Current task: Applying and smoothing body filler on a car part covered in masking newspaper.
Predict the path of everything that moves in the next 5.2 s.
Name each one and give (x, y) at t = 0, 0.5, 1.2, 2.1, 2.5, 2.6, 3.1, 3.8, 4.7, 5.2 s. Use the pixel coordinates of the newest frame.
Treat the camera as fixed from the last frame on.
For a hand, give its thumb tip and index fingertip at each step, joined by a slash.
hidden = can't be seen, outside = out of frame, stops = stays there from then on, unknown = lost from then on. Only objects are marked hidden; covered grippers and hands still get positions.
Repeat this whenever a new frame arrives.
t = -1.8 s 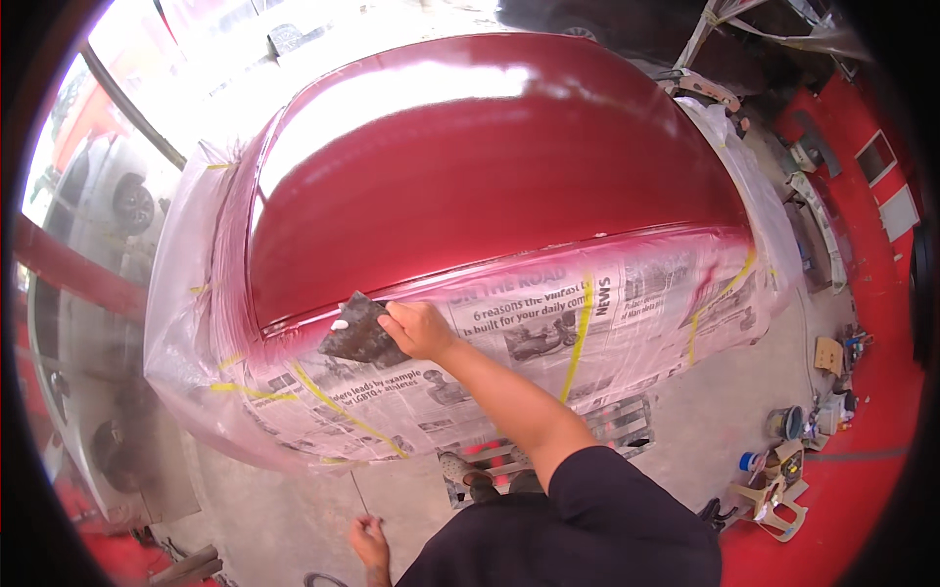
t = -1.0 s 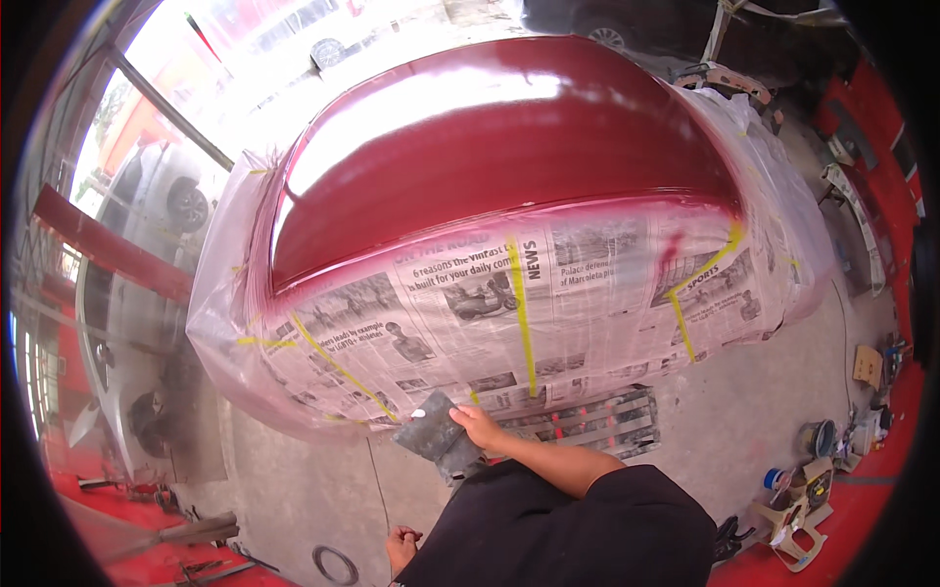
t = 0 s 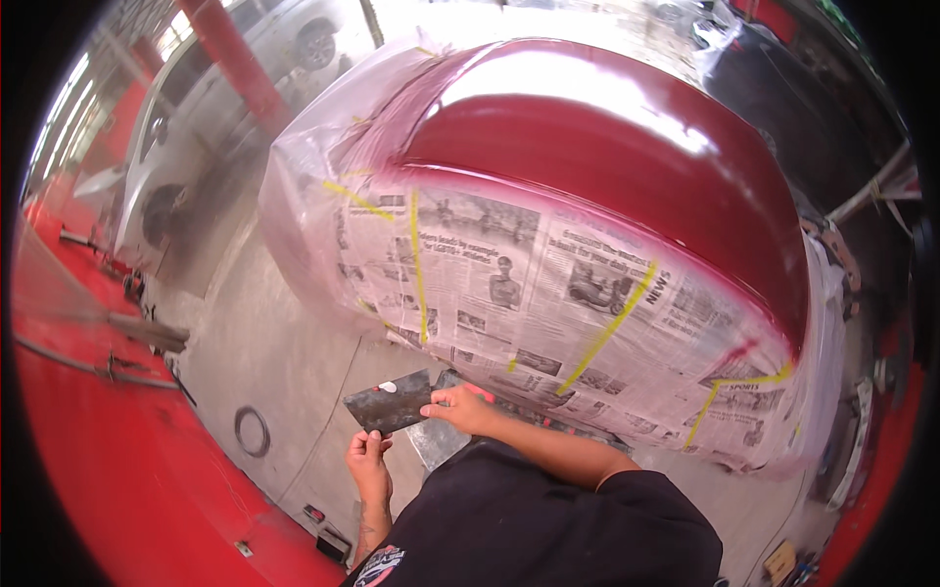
metal plate with dabs of white filler and red hardener: (389, 404) (295, 473) (285, 497) (250, 472) (240, 473) (237, 474) (247, 476) (254, 483) (227, 487) (220, 489)
plain metal filler spreader: (438, 437) (404, 420) (294, 433) (269, 432) (253, 446) (268, 424) (216, 390) (209, 411) (256, 420) (237, 440)
left hand: (373, 432)/(376, 432) (297, 502)/(296, 498) (284, 503)/(282, 496) (250, 476)/(252, 471) (239, 479)/(240, 465) (237, 478)/(237, 465) (247, 486)/(246, 470) (255, 492)/(255, 475) (232, 491)/(231, 476) (231, 488)/(229, 480)
right hand: (422, 409)/(427, 412) (398, 408)/(391, 384) (317, 432)/(285, 442) (292, 438)/(271, 452) (283, 445)/(247, 455) (295, 426)/(264, 443) (240, 399)/(231, 413) (240, 425)/(237, 437) (255, 410)/(240, 406) (263, 438)/(233, 448)

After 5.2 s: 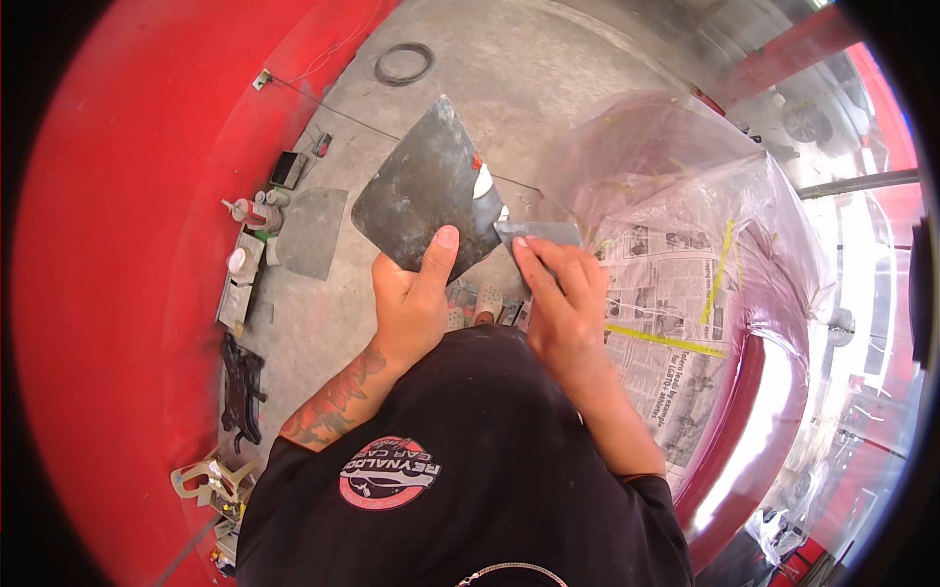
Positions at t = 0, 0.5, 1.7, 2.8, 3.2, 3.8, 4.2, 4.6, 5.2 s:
metal plate with dabs of white filler and red hardener: (429, 194) (448, 199) (399, 124) outside (663, 14) (720, 51) (752, 81) (778, 119) (806, 169)
plain metal filler spreader: (538, 239) (526, 249) (571, 167) (617, 10) (655, 32) (719, 56) (750, 91) (776, 129) (801, 181)
left hand: (448, 233)/(452, 210) (441, 209)/(455, 189) (393, 119)/(393, 121) outside (659, 15)/(661, 17) (718, 50)/(721, 54) (750, 80)/(750, 83) (774, 118)/(775, 120) (803, 167)/(804, 170)
right hand: (548, 291)/(530, 243) (533, 300)/(515, 265) (572, 174)/(585, 173) (614, 19)/(616, 7) (656, 36)/(661, 32) (715, 58)/(719, 52) (745, 92)/(751, 89) (769, 126)/(775, 125) (798, 177)/(801, 180)

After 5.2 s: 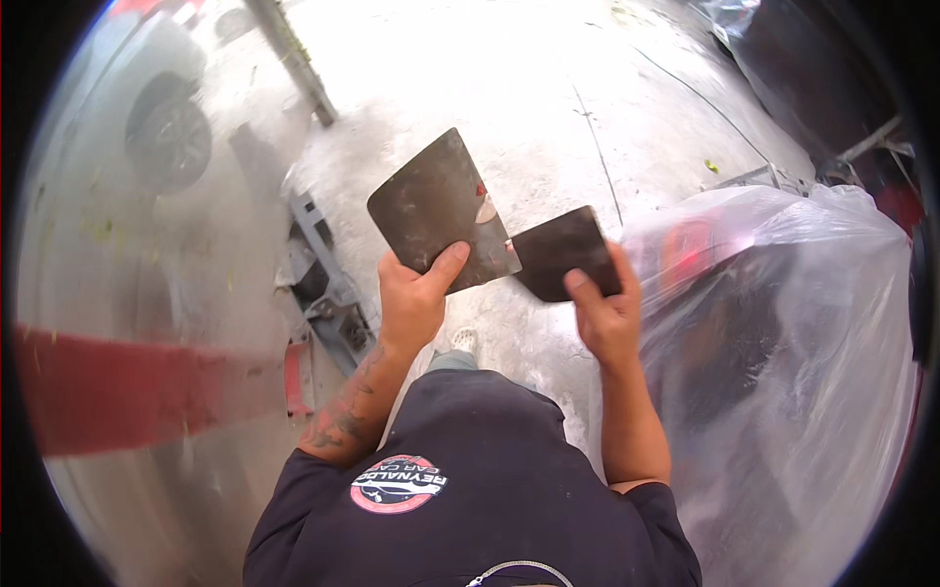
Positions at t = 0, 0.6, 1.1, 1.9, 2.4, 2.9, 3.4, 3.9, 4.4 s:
metal plate with dabs of white filler and red hardener: (442, 211) (546, 26) (621, 10) (718, 43) (752, 64) (763, 69) (764, 70) (763, 68) (754, 67)
plain metal filler spreader: (566, 257) (609, 69) (637, 49) (739, 75) (763, 88) (770, 87) (771, 85) (769, 80) (761, 77)
left hand: (458, 248)/(459, 227) (549, 34)/(553, 33) (623, 16)/(624, 18) (716, 44)/(717, 47) (751, 67)/(752, 73) (761, 70)/(766, 75) (761, 71)/(766, 75) (760, 69)/(765, 72) (754, 64)/(754, 71)
right hand: (558, 284)/(554, 250) (600, 90)/(586, 71) (645, 58)/(645, 45) (735, 82)/(737, 68) (757, 91)/(762, 82) (765, 91)/(772, 83) (765, 87)/(772, 81) (765, 84)/(772, 78) (755, 79)/(758, 68)

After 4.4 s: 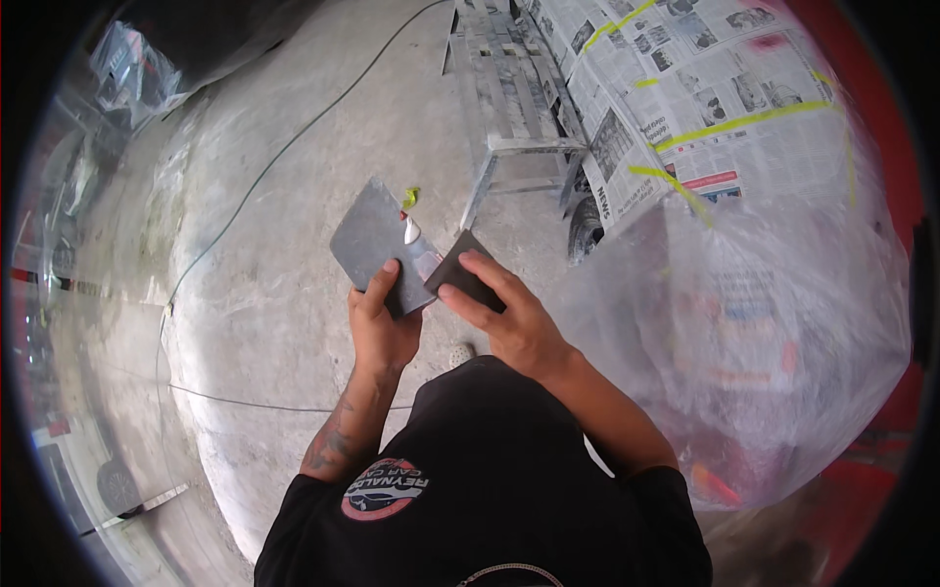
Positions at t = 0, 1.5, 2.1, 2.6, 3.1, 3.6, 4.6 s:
metal plate with dabs of white filler and red hardener: (385, 247) (333, 34) outside outside outside hidden hidden
plain metal filler spreader: (467, 274) (447, 77) (553, 46) outside outside hidden hidden
left hand: (387, 260)/(396, 244) (332, 35)/(339, 37) outside outside outside unknown
right hand: (481, 311)/(449, 295) (456, 79)/(463, 70) (564, 48)/(573, 49) outside outside unknown

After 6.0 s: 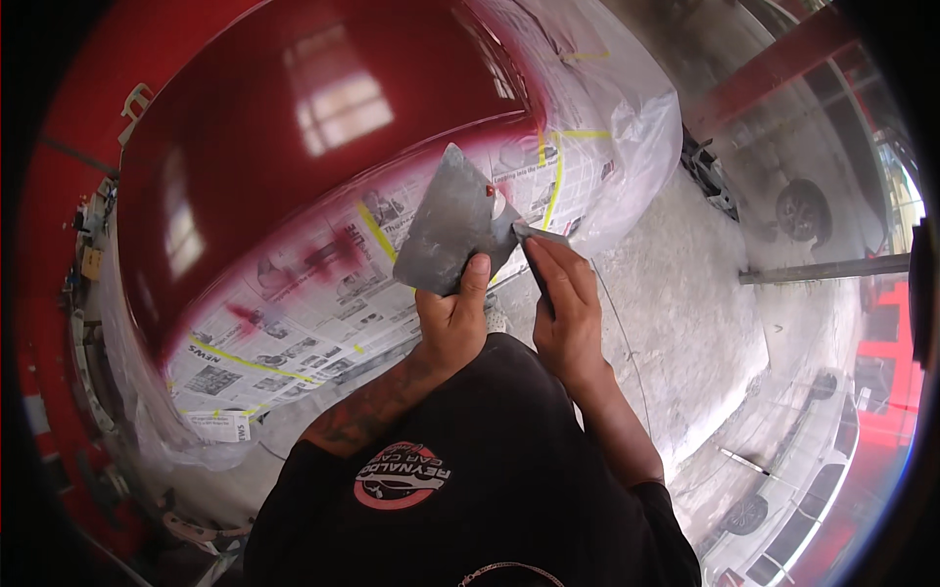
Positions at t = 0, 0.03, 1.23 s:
metal plate with dabs of white filler and red hardener: (455, 223) (451, 220) (428, 202)
plain metal filler spreader: (540, 249) (535, 253) (539, 290)
left hand: (474, 252)/(477, 235) (471, 254)/(472, 236) (447, 230)/(446, 207)
right hand: (558, 290)/(549, 239) (556, 293)/(543, 245) (532, 337)/(504, 315)

